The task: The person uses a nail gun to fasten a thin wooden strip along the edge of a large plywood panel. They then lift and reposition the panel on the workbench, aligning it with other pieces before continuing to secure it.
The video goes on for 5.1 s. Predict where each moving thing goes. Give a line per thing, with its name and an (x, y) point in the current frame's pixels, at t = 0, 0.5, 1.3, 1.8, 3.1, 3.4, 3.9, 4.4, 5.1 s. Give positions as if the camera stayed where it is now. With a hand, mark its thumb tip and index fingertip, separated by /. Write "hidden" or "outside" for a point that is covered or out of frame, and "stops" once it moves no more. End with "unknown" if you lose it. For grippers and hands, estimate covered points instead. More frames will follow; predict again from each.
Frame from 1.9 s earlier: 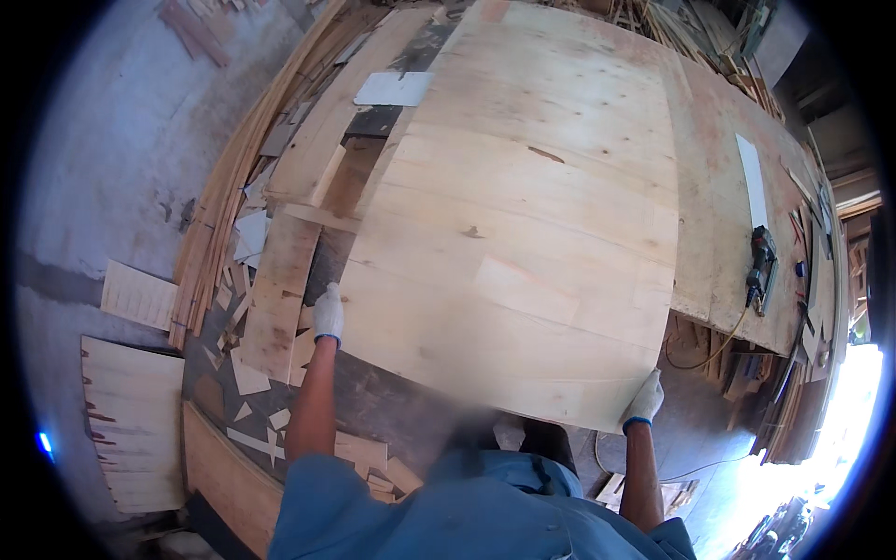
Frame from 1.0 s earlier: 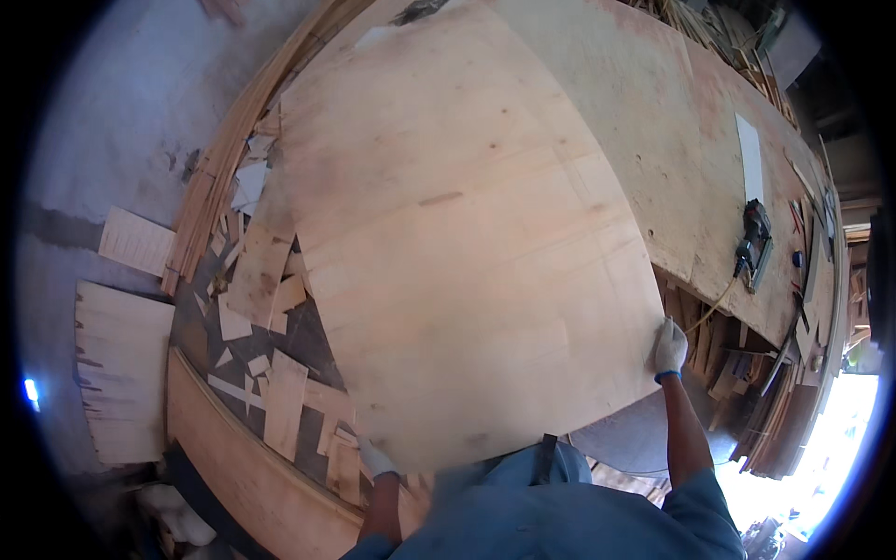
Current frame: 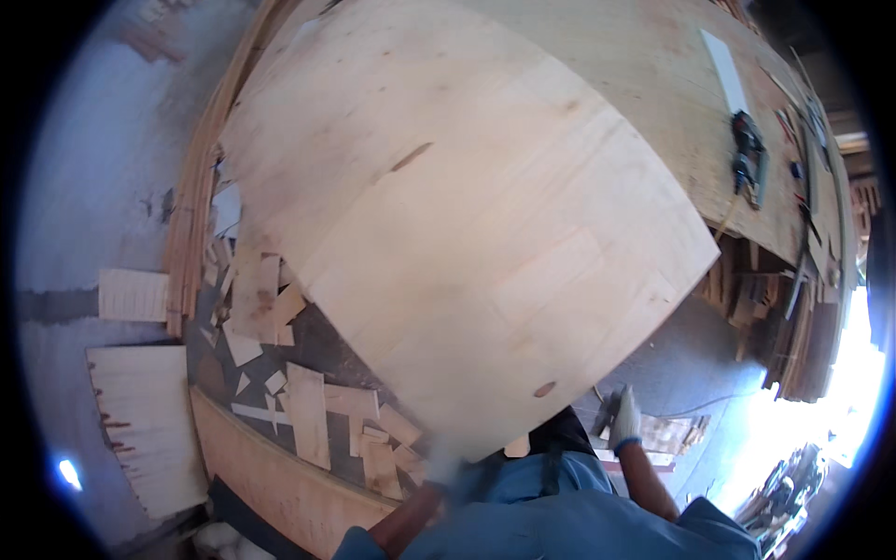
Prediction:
large plywood panel: (448, 210) (429, 199) (400, 176) (375, 196) (267, 184) (288, 159) (301, 155) (230, 154) (127, 148)
left hand: (456, 430)/(466, 426) (451, 446)/(460, 441) (258, 194)/(275, 191) (228, 264)/(247, 257) (185, 273)/(197, 266) (217, 260)/(228, 253) (218, 260)/(232, 255) (159, 257)/(172, 247) (94, 184)/(108, 174)
right hand: (627, 388)/(612, 399) (564, 418)/(543, 400) (576, 435)/(566, 418) (595, 449)/(601, 450) (587, 325)/(563, 346) (504, 272)/(514, 286) (398, 287)/(396, 276) (347, 284)/(364, 265) (164, 106)/(209, 98)

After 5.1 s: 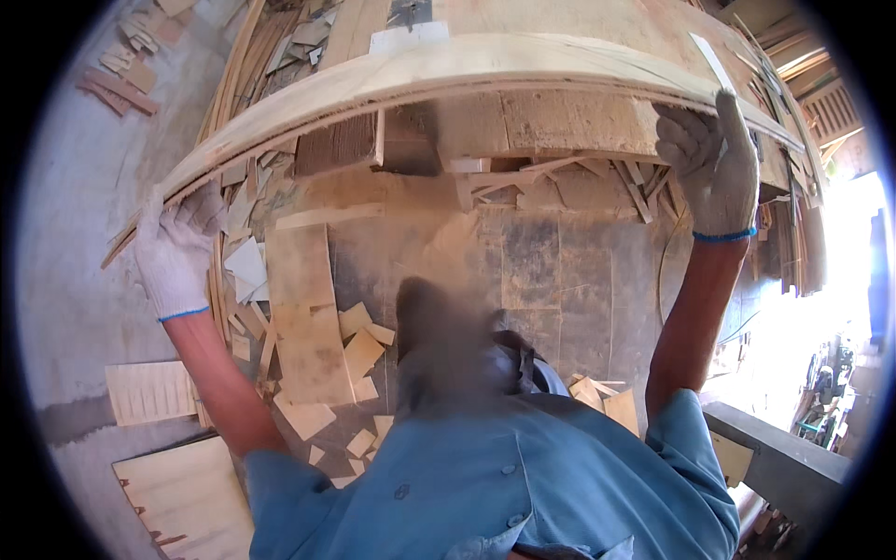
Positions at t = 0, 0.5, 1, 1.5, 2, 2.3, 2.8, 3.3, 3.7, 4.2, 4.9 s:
large plywood panel: (455, 67) (516, 96) (510, 106) (482, 110) (433, 167) (429, 171) (429, 167) (420, 142) stops
left hand: (154, 193)/(181, 177) (171, 211)/(198, 195) (184, 223)/(204, 207) (187, 235)/(205, 218) (331, 301)/(342, 292) (328, 314)/(345, 304) (308, 305)/(324, 297) (288, 263)/(297, 256) stops
right hand: (721, 96)/(684, 94) (709, 129)/(676, 121) (703, 143)/(672, 134) (694, 152)/(675, 133) (596, 270)/(579, 264) (602, 274)/(582, 267) (601, 278)/(586, 272) (588, 248)/(574, 243) (583, 252)/(579, 248) (594, 257)/(579, 252) (589, 250)/(573, 247)

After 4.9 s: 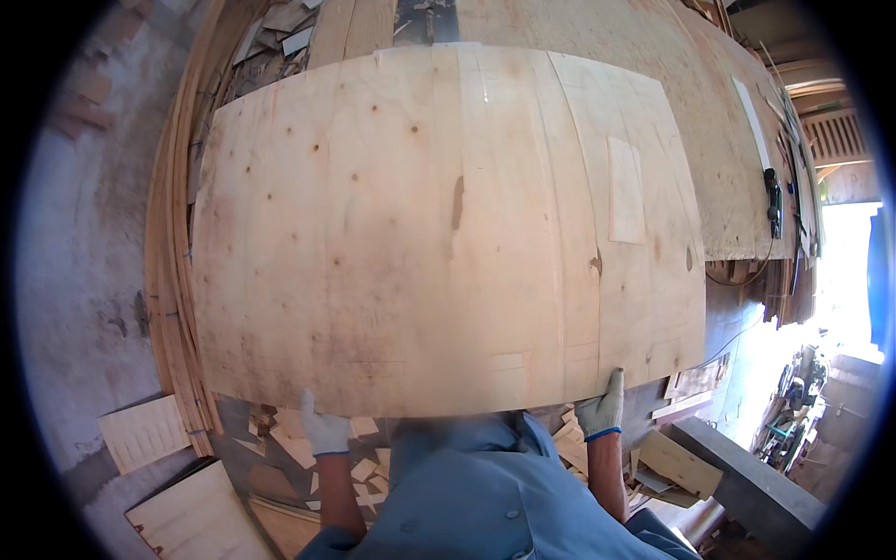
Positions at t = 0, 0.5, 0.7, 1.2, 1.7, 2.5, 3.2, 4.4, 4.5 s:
large plywood panel: (448, 227) (444, 219) (444, 218) (446, 216) (449, 219) (450, 211) (449, 216) (443, 181) (444, 180)
left hand: (304, 390)/(313, 376) (303, 380)/(311, 364) (303, 379)/(312, 365) (303, 374)/(314, 361) (308, 381)/(318, 367) (306, 368)/(313, 354) (314, 374)/(319, 359) (304, 331)/(313, 318) (304, 329)/(313, 317)
right hand: (618, 369)/(602, 360) (609, 362)/(595, 351) (612, 362)/(596, 352) (613, 358)/(598, 348) (618, 362)/(602, 350) (600, 363)/(594, 354) (607, 352)/(600, 341) (595, 315)/(600, 302) (596, 312)/(599, 299)

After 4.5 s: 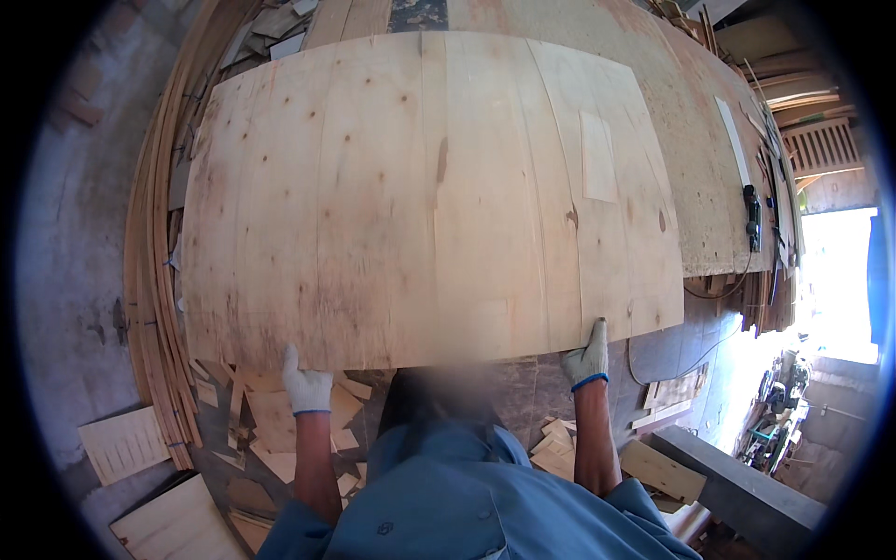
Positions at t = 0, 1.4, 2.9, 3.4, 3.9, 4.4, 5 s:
large plywood panel: (431, 196) (424, 166) (422, 128) (423, 123) (421, 116) (423, 102) (426, 88)
left hand: (288, 343)/(296, 331) (281, 304)/(288, 293) (285, 254)/(294, 245) (292, 256)/(297, 251) (290, 241)/(293, 237) (291, 219)/(295, 216) (299, 203)/(305, 199)
right hand: (578, 327)/(581, 314) (599, 285)/(583, 275) (577, 249)/(584, 239) (592, 235)/(583, 229) (569, 245)/(578, 231) (580, 212)/(576, 209) (571, 197)/(557, 198)

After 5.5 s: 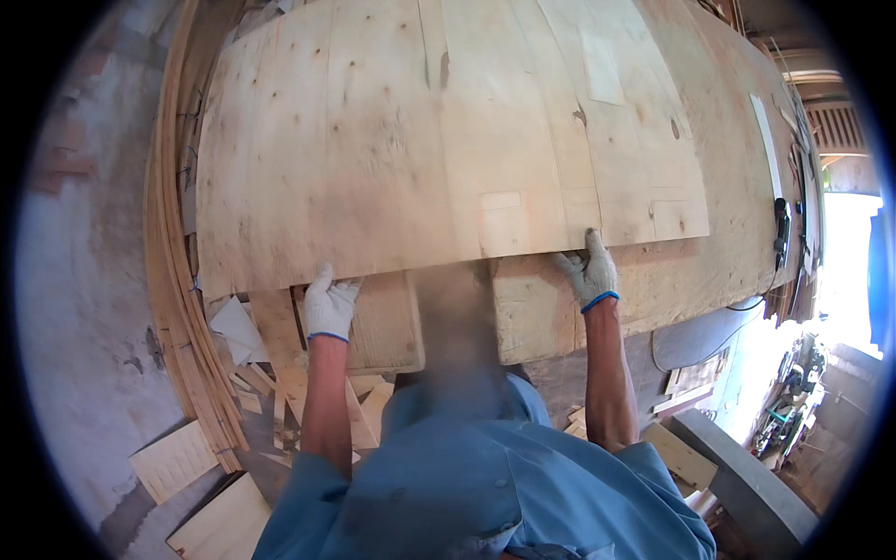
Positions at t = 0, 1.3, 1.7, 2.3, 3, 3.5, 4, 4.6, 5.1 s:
large plywood panel: (437, 126) (429, 103) (426, 95) (425, 87) (419, 80) (417, 84) (420, 76) (417, 72) (400, 60)
left hand: (328, 266)/(327, 255) (323, 223)/(329, 219) (325, 213)/(325, 209) (326, 194)/(327, 191) (324, 163)/(327, 161) (324, 158)/(325, 156) (323, 143)/(327, 144) (322, 132)/(325, 133) (324, 116)/(328, 118)
right hand: (592, 234)/(576, 231) (580, 208)/(573, 205) (565, 197)/(572, 191) (573, 172)/(568, 171) (573, 134)/(561, 134) (573, 130)/(561, 131) (565, 114)/(557, 115) (562, 107)/(554, 107) (565, 89)/(554, 89)

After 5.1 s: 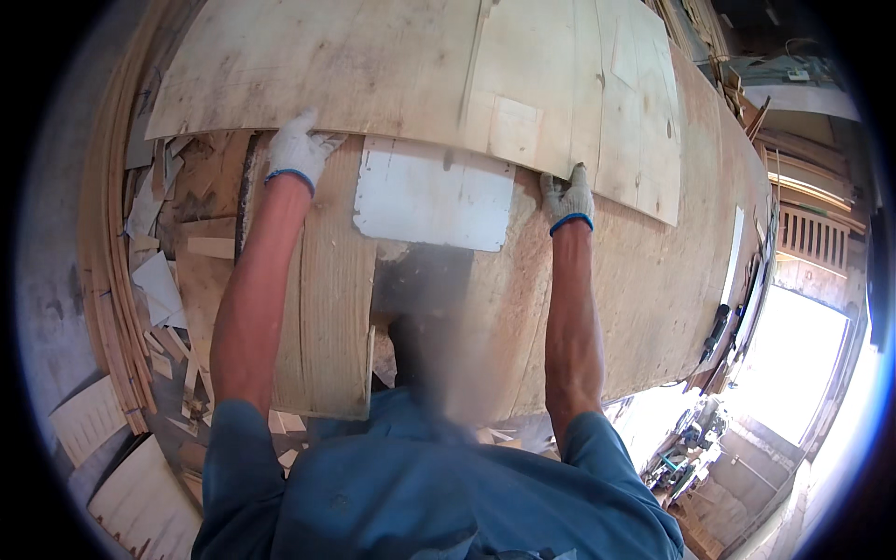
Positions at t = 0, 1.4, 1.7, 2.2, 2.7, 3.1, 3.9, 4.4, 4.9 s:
large plywood panel: (427, 70) (335, 43) (345, 26) (330, 53) (303, 137) (304, 147) (315, 135) (307, 143) (311, 151)
smaller plywood piece with patches: hidden (581, 72) (588, 64) (588, 68) (590, 59) (613, 65) (612, 297) (564, 339) (650, 330)
left hand: (314, 109)/(316, 108) (323, 84)/(323, 86) (321, 87)/(322, 88) (273, 175)/(275, 169) (275, 317)/(273, 300) (275, 309)/(273, 293) (265, 300)/(268, 283) (261, 275)/(272, 262) (268, 298)/(269, 281)
right hand: (582, 168)/(570, 160) (589, 124)/(578, 120) (589, 127)/(576, 120) (584, 127)/(574, 125) (576, 118)/(565, 117) (621, 119)/(611, 121) (625, 423)/(617, 416) (501, 446)/(493, 443) (600, 415)/(595, 410)

